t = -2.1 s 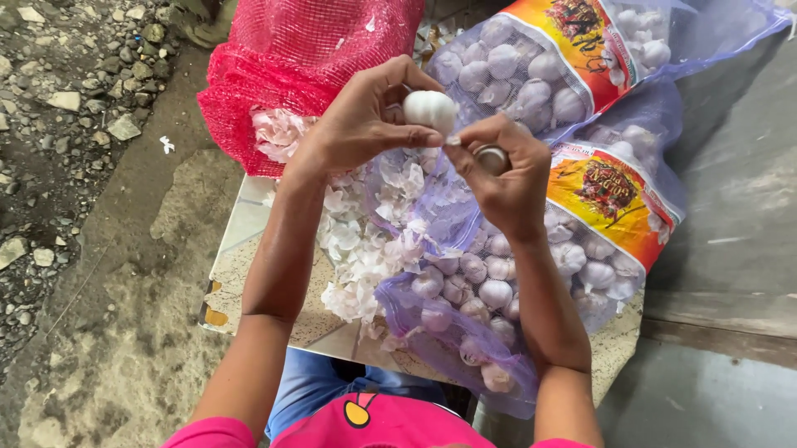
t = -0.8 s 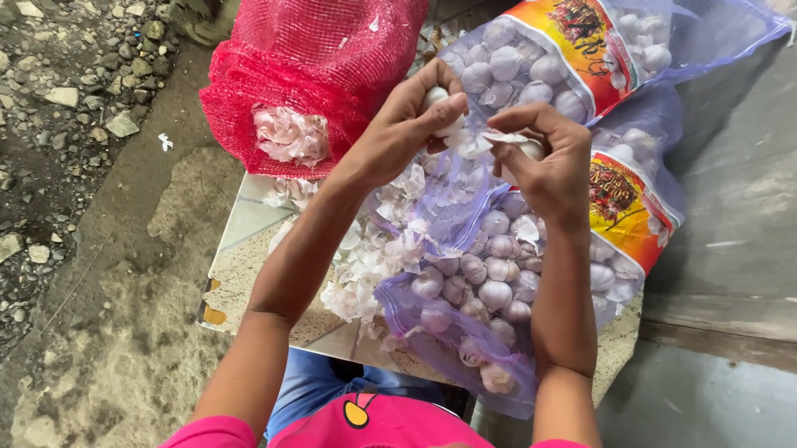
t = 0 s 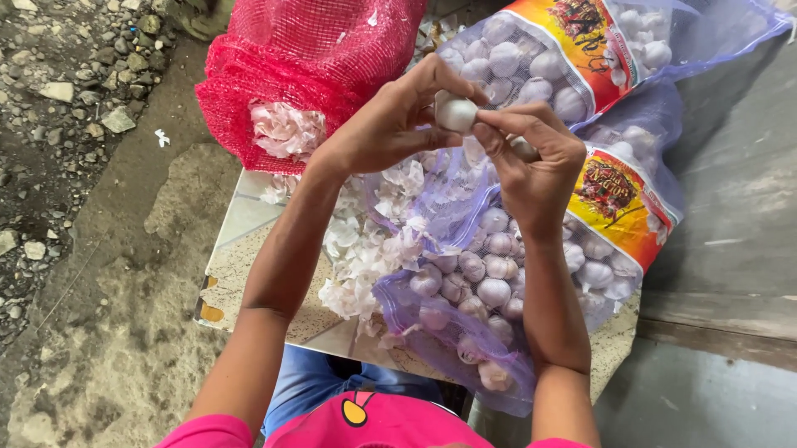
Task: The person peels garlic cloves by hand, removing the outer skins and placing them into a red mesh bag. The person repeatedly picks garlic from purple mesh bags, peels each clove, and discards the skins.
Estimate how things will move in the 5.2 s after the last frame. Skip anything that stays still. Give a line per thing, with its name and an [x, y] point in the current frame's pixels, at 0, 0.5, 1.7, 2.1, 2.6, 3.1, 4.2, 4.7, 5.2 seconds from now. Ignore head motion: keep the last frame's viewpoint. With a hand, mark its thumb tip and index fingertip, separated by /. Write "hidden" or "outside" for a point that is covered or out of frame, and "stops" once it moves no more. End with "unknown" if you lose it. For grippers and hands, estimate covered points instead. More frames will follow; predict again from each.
white garlic bulb: [456, 113] [430, 83] [460, 119] [432, 95] [451, 110] [467, 125] [463, 125] [432, 94] [398, 61]
white garlic bulb: [523, 147] [488, 190] [521, 145] [499, 163] [522, 150] [538, 136] hidden hidden hidden
left hand: [466, 141]/[470, 99] [447, 116]/[443, 73] [453, 137]/[481, 123] [431, 102]/[453, 82] [474, 115]/[468, 100] [497, 154]/[481, 111] [464, 132]/[474, 95] [423, 112]/[416, 82] [413, 93]/[400, 77]
right hand: [473, 124]/[483, 108] [443, 194]/[444, 191] [471, 129]/[479, 116] [452, 165]/[454, 158] [474, 129]/[486, 105] [506, 101]/[510, 106] [442, 144]/[466, 120] unknown

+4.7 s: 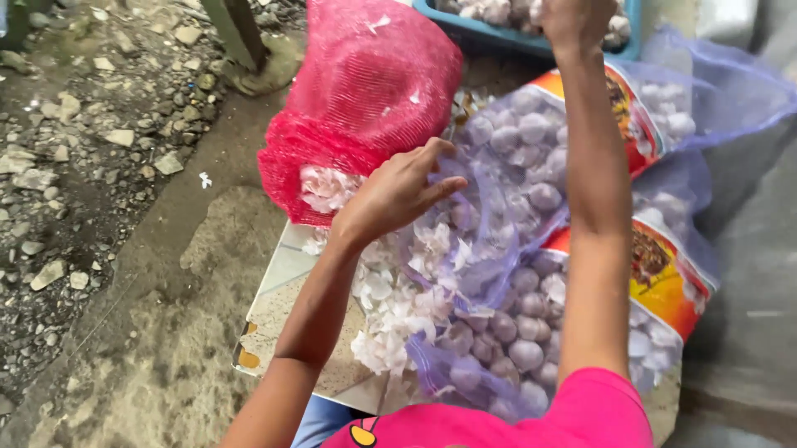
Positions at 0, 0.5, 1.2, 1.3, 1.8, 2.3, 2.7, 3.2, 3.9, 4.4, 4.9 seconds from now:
white garlic bulb: [471, 168] [441, 139] [495, 183] [488, 175] [478, 205] [429, 222] [453, 239] [452, 247] [456, 243] [441, 239] [443, 238]
left hand: [462, 184]/[456, 155] [455, 168]/[441, 151] [503, 184]/[510, 180] [490, 171]/[507, 170] [492, 195]/[488, 198] [425, 206]/[444, 214] [447, 230]/[467, 226] [446, 222]/[464, 237] [453, 238]/[470, 231] [435, 213]/[452, 228] [438, 213]/[453, 231]

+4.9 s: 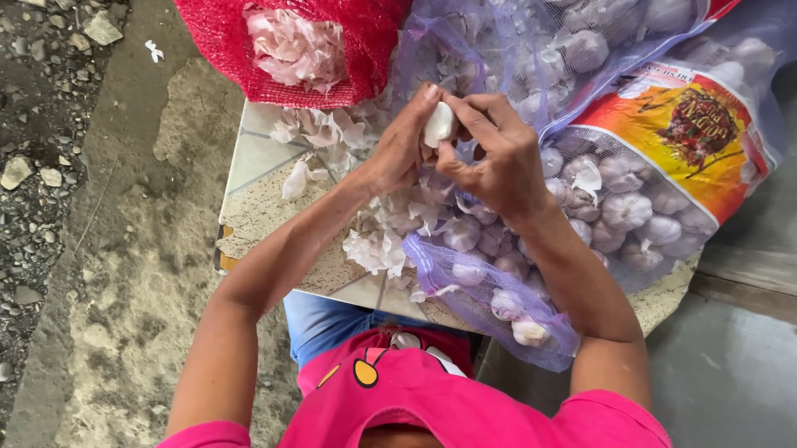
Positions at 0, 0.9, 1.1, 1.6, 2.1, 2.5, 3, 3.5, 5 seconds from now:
white garlic bulb: [438, 124] [440, 130] [440, 129] [440, 129] [438, 132] [434, 124] [428, 123] [430, 135] [418, 131]
left hand: [433, 90]/[452, 114] [429, 90]/[460, 112] [430, 90]/[461, 115] [431, 92]/[462, 118] [432, 90]/[463, 118] [423, 85]/[453, 116] [412, 81]/[450, 116] [416, 83]/[436, 149] [396, 72]/[448, 135]
right hand: [449, 134]/[449, 96] [449, 130]/[442, 133] [451, 130]/[446, 136] [449, 134]/[444, 143] [449, 135]/[444, 141] [469, 115]/[471, 113] [448, 132]/[454, 116] [435, 149]/[435, 133] [466, 119]/[465, 117]

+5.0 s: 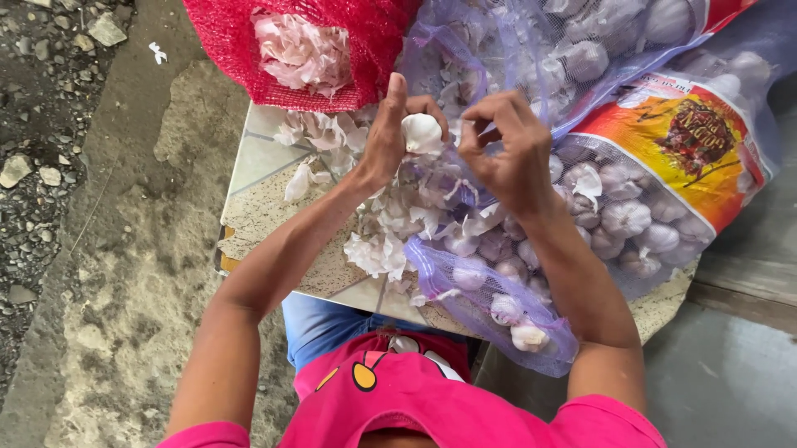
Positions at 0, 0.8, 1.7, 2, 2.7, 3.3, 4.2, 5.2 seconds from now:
white garlic bulb: [421, 133] [435, 143] [428, 123] [439, 103] [458, 109] [460, 121] stops
left hand: [401, 75]/[450, 138] [424, 103]/[450, 147] [413, 97]/[441, 105] [440, 102]/[445, 86] [461, 116]/[460, 82] [460, 124]/[459, 94] [452, 127]/[459, 99] [459, 130]/[453, 107]
right hand: [469, 123]/[468, 120] [445, 142]/[450, 133] [469, 123]/[467, 122] [453, 125]/[460, 109] [466, 126]/[474, 93] [481, 121]/[471, 102] [488, 96]/[481, 105] [461, 138]/[460, 108]

